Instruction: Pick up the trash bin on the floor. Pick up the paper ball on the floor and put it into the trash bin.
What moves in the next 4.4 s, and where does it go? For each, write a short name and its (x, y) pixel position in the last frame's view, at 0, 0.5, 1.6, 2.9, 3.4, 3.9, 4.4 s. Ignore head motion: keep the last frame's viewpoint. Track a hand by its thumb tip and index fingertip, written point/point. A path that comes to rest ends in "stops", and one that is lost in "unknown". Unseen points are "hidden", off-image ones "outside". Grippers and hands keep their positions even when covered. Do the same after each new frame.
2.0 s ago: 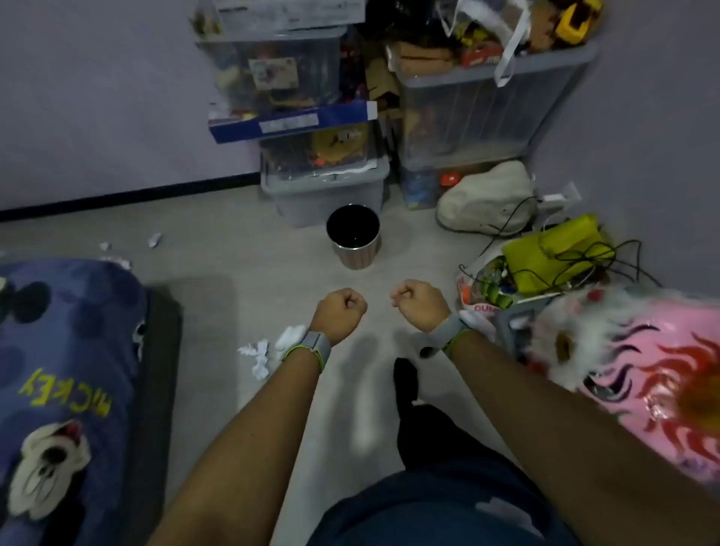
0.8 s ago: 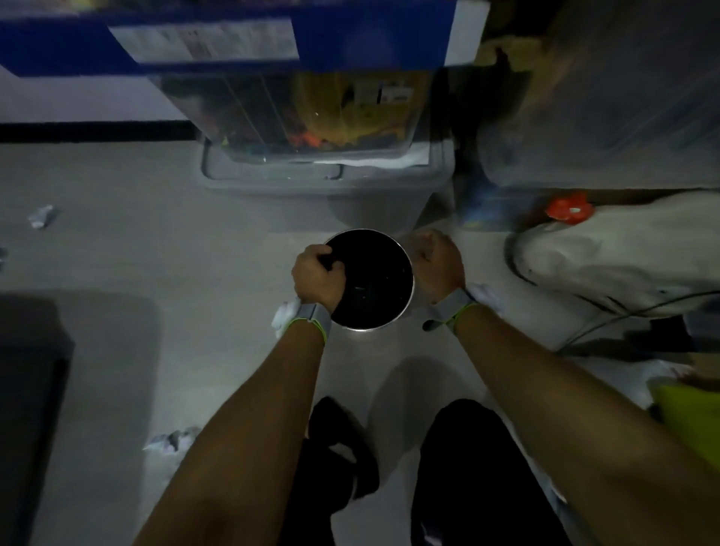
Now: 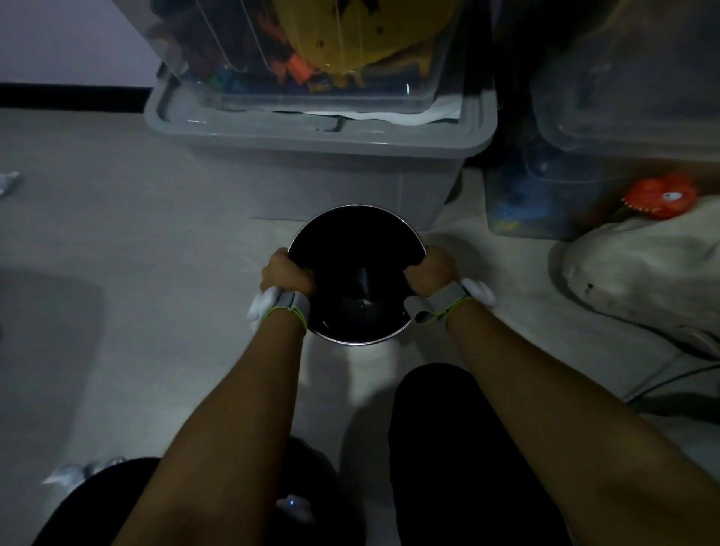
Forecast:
round metal trash bin: (358, 274) (323, 209) hidden hidden hidden hidden outside
left hand: (301, 269)/(297, 265) (184, 174)/(193, 172) unknown
right hand: (412, 267)/(414, 271) (424, 175)/(419, 176) unknown

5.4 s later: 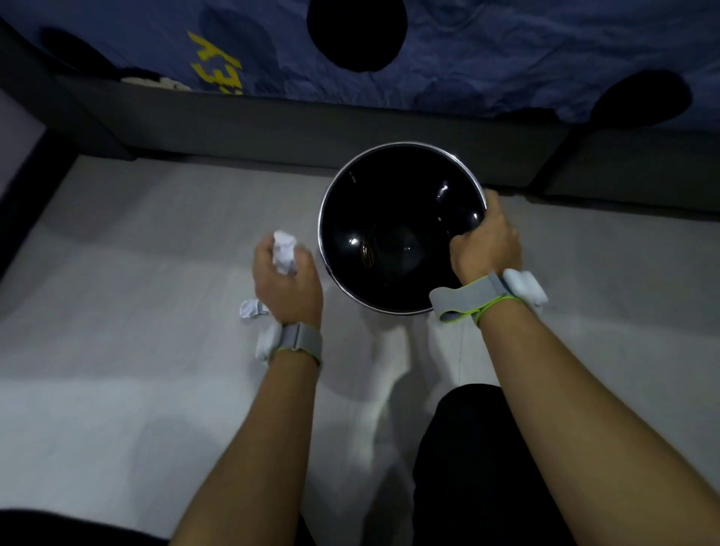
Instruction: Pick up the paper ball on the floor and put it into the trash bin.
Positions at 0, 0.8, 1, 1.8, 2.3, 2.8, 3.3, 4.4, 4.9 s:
round metal trash bin: (403, 227) (341, 222) (309, 224) (302, 220) (305, 219) (304, 223) (289, 181) hidden hidden
crumpled white paper ball: (283, 252) (375, 268) (348, 264) (332, 257) (334, 258) (335, 260) (316, 221) hidden hidden
crumpled white paper ball: (252, 308) hidden hidden (270, 312) (215, 183) (288, 238) (257, 191) hidden hidden
left hand: (294, 244)/(278, 238) (280, 246)/(280, 234) (252, 251)/(253, 238) (268, 312)/(272, 306) (239, 182)/(228, 178) (247, 236)/(228, 226) (218, 198)/(221, 198) unknown
right hand: (474, 237)/(473, 201) (411, 219)/(406, 188) (376, 216)/(371, 180) (367, 211)/(363, 175) (368, 212)/(365, 177) (367, 217)/(365, 182) (364, 174)/(362, 132) unknown

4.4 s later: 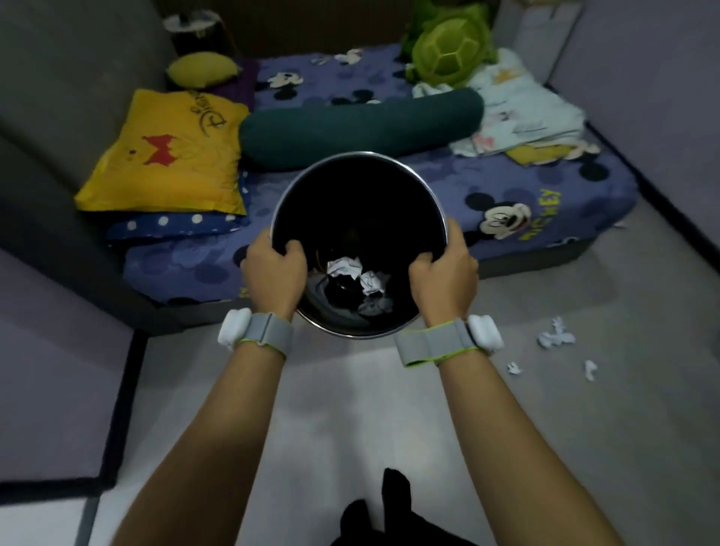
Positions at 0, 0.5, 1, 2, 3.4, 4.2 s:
round metal trash bin: (360, 243) (597, 261) outside outside (622, 296) (621, 299)
crumpled white paper ball: (372, 283) (588, 305) outside outside (635, 311) (635, 311)
crumpled white paper ball: (344, 267) (562, 276) outside outside (623, 308) (622, 309)
left hand: (288, 244)/(292, 246) (521, 233)/(515, 235) outside outside (597, 301)/(593, 297) (580, 329)/(569, 330)
right hand: (428, 256)/(438, 214) (679, 308)/(703, 268) outside outside (653, 293)/(646, 284) (651, 295)/(644, 285)

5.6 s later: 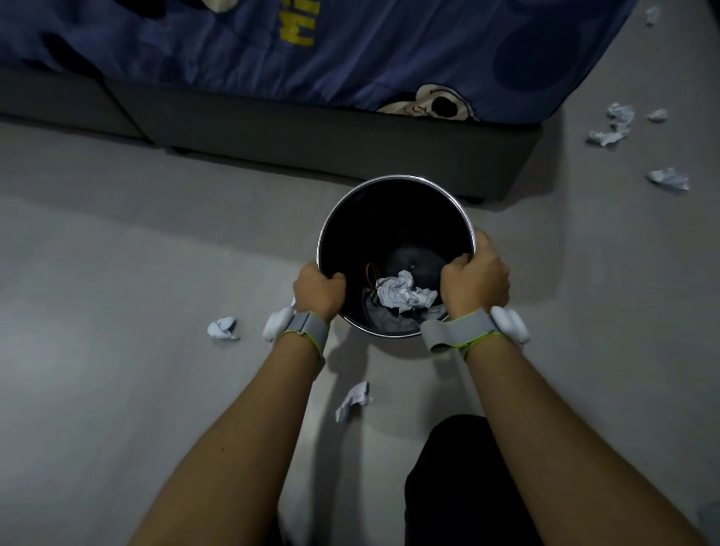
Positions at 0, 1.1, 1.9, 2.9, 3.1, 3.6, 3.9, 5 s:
round metal trash bin: (396, 256) (396, 252) (400, 250) (401, 249) (402, 252) (401, 255) (365, 246) (285, 245)
elongated crumpled white paper: (353, 401) (333, 312) (368, 222) hidden hidden hidden hidden hidden
crumpled white paper ball: hidden hidden hidden (313, 290) (278, 223) hidden hidden hidden
left hand: (335, 276)/(333, 274) (332, 323)/(323, 303) (367, 237)/(380, 211) (315, 293)/(315, 286) (287, 224)/(284, 220) (342, 266)/(332, 251) (309, 268)/(312, 267) (239, 335)/(242, 324)
right hand: (470, 259)/(466, 229) (466, 255)/(464, 231) (463, 254)/(460, 230) (472, 256)/(470, 232) (470, 259)/(469, 233) (468, 261)/(468, 232) (433, 245)/(431, 220) (346, 236)/(342, 212)

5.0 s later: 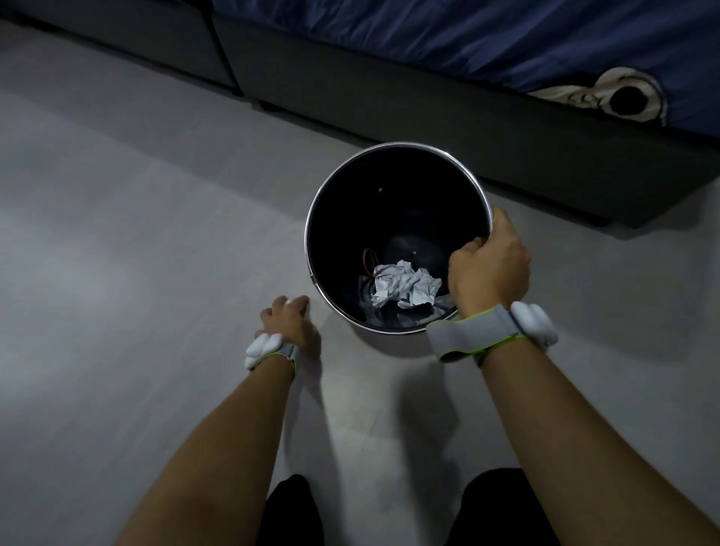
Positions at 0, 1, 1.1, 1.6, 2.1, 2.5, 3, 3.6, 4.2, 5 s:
round metal trash bin: (399, 238) (404, 239) (403, 240) (469, 98) hidden hidden hidden hidden outside outside
crumpled white paper ball: (288, 308) (390, 248) (386, 244) (421, 99) hidden hidden hidden hidden outside outside
left hand: (305, 322)/(307, 310) (333, 242)/(313, 226) (332, 245)/(328, 242) (343, 98)/(336, 116) unknown
right hand: (483, 243)/(481, 212) (487, 249)/(486, 217) (486, 250)/(485, 218) (625, 104)/(630, 49) unknown

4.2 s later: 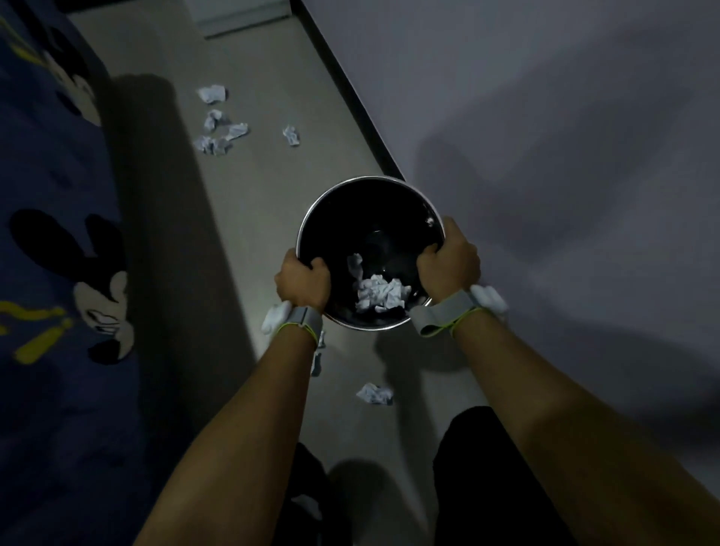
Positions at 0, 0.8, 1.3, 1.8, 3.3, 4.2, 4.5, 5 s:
round metal trash bin: (371, 252) (377, 273) (378, 270) (374, 267) (391, 264) (402, 256) stops
crumpled white paper ball: (356, 266) (363, 292) (366, 291) (359, 289) hidden hidden hidden hidden
elongated crumpled white paper: (375, 394) (375, 394) (375, 394) (332, 354) hidden hidden hidden hidden
crumpled white paper ball: (305, 312) (305, 312) (305, 312) (305, 312) (305, 312) (304, 313) (315, 299) (402, 265)
left hand: (317, 258)/(310, 256) (318, 273)/(324, 282) (380, 385)/(371, 371) (326, 355)/(318, 352) (343, 280)/(339, 274) (326, 322)/(320, 314) (322, 300)/(315, 298) (406, 267)/(393, 243)
right hand: (437, 248)/(433, 224) (427, 267)/(420, 242) (428, 267)/(424, 240) (423, 263)/(419, 238) (443, 263)/(438, 243) (450, 255)/(449, 236) stops

